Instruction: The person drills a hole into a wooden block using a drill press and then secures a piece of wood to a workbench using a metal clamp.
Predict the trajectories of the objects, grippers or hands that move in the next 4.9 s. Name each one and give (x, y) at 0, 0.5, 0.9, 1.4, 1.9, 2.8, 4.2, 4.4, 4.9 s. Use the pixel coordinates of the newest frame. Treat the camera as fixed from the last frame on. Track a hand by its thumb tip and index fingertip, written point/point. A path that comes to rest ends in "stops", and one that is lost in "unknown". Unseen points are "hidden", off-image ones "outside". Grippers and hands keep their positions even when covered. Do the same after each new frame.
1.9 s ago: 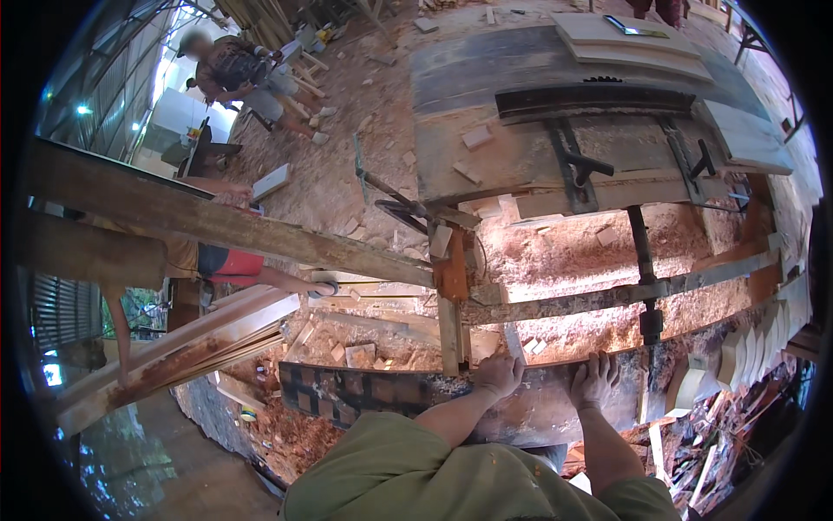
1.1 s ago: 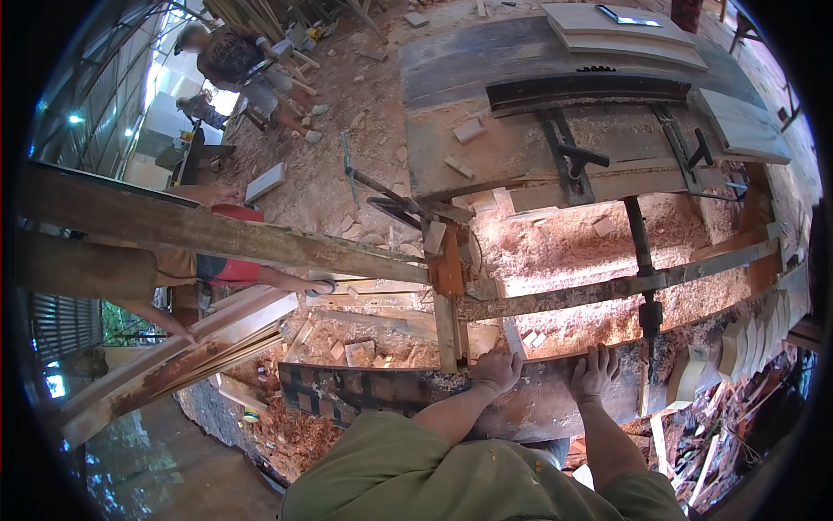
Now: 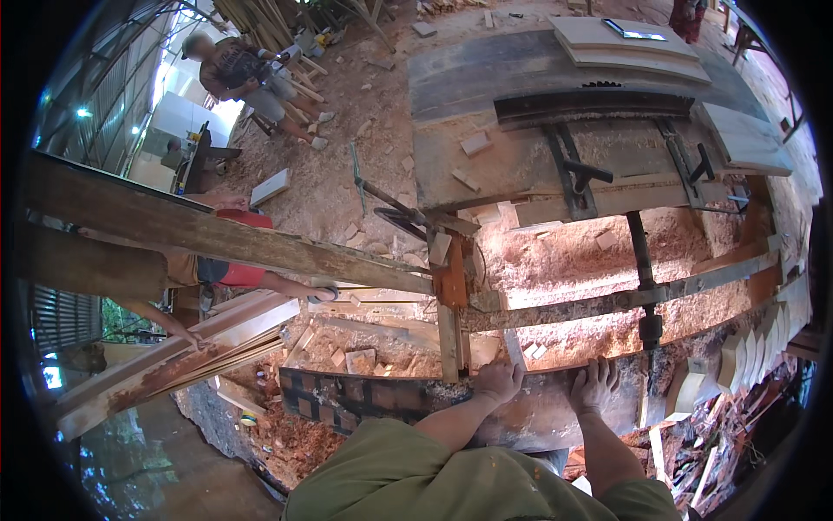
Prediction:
left hand: (518, 367)/(508, 375) (515, 368)/(506, 375) (512, 366)/(497, 371) (512, 361)/(499, 366) (503, 362)/(489, 369) (485, 367)/(475, 369) (487, 370)/(474, 375) (488, 376)/(479, 374) (505, 370)/(491, 381)
right hand: (581, 374)/(592, 359) (579, 375)/(590, 360) (575, 373)/(585, 360) (578, 373)/(587, 360) (573, 367)/(578, 368) (552, 368)/(552, 371) (553, 375)/(553, 376) (555, 374)/(556, 375) (560, 368)/(565, 369)

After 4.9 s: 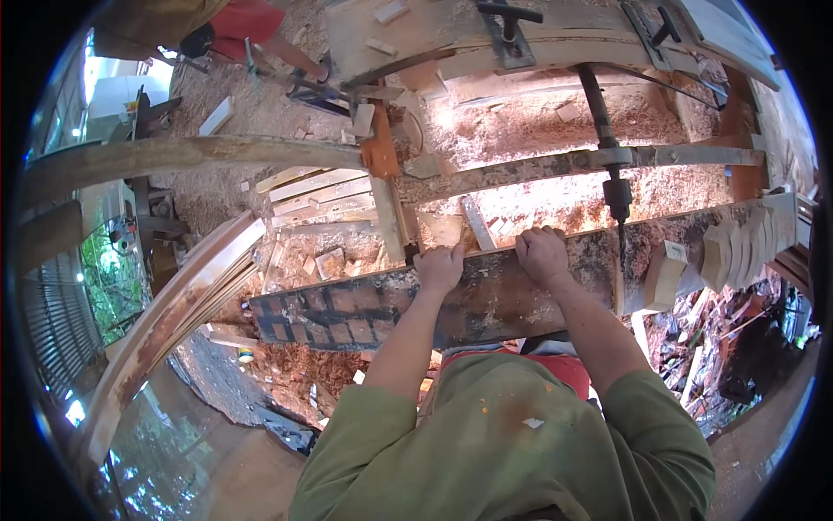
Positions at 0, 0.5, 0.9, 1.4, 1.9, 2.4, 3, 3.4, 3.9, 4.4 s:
black metal C-clamp with T-handle: (310, 91) (310, 91) (310, 91) (310, 91) (310, 91) (310, 91) (310, 91) (310, 91) (325, 128) (334, 134)
left hand: (462, 244)/(451, 259) (385, 221)/(394, 231) (365, 209)/(368, 212) (393, 244)/(397, 251) (397, 242)/(402, 247) (396, 244)/(399, 249) (394, 241)/(396, 244) (398, 239)/(401, 242) (397, 243)/(400, 247) (394, 244)/(396, 249)
right hand: (521, 239)/(527, 241) (571, 278)/(571, 273) (446, 159)/(460, 132) (284, 47)/(291, 37) (298, 57)/(303, 43) (336, 23)/(345, 26) outside/(329, 1) (329, 27)/(329, 30) (321, 51)/(318, 53) (314, 63)/(303, 67)

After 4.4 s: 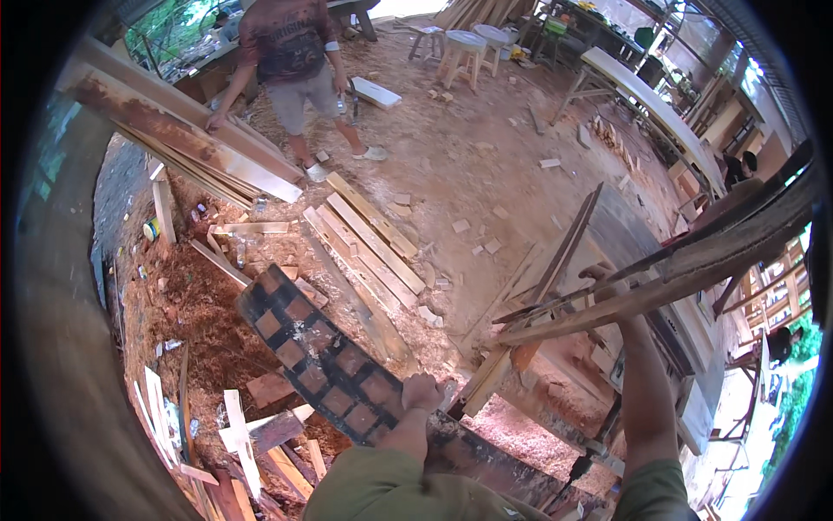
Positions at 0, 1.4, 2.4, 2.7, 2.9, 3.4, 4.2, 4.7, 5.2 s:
black metal C-clamp with T-handle: (531, 313) (576, 267) (554, 263) (539, 283) (531, 280) (466, 235) (328, 323) (349, 321) (379, 299)
left hand: (438, 384)/(430, 385) (533, 308)/(530, 298) (545, 295)/(544, 298) (536, 296)/(528, 291) (532, 290)/(521, 284) (473, 254)/(467, 249) (365, 345)/(369, 334) (398, 363)/(383, 350) (402, 350)/(379, 340)
right hand: (590, 286)/(584, 277) (574, 272)/(580, 246) (586, 276)/(584, 277) (609, 336)/(612, 325) (530, 440)/(530, 434) (500, 455)/(506, 451) (497, 452)/(501, 452) (497, 457)/(500, 456) (512, 515)/(513, 512)

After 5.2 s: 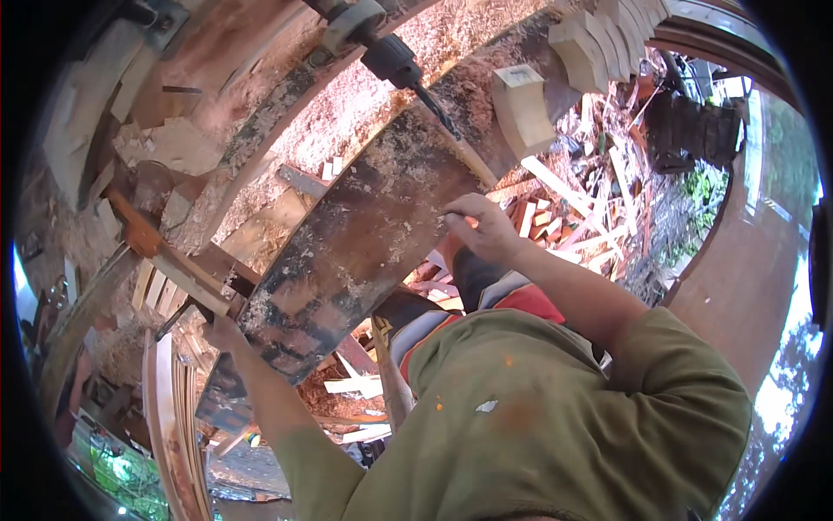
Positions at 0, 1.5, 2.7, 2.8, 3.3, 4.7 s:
black metal C-clamp with T-handle: (186, 310) (206, 301) (219, 292) (220, 290) (214, 285) (208, 275)
left hand: (214, 305)/(213, 324) (226, 303)/(224, 316) (223, 292)/(233, 306) (224, 292)/(235, 307) (219, 288)/(230, 301) (219, 284)/(227, 292)
right hand: (443, 219)/(439, 211) (479, 125)/(501, 92) outside outside unknown

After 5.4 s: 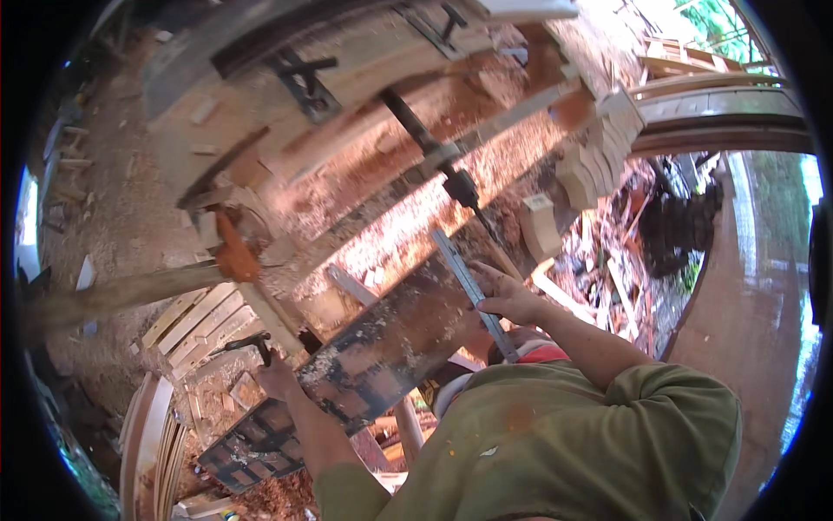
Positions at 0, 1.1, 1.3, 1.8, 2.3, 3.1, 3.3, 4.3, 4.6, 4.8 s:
black metal C-clamp with T-handle: (255, 346) (225, 346) (222, 347) (222, 347) (233, 359) (238, 353) (240, 354) (234, 353) stops
flat steel ruler: (472, 292) (496, 270) (495, 268) (495, 266) stops
left hand: (275, 348)/(273, 367) (263, 350)/(252, 370) (261, 352)/(250, 371) (261, 353)/(252, 371) (270, 358)/(267, 358) (279, 360)/(269, 376) (279, 359)/(270, 375) (272, 361)/(264, 373) stops
right hand: (483, 300)/(468, 281) (513, 295)/(507, 288) (512, 292)/(506, 286) (513, 287)/(506, 284) stops

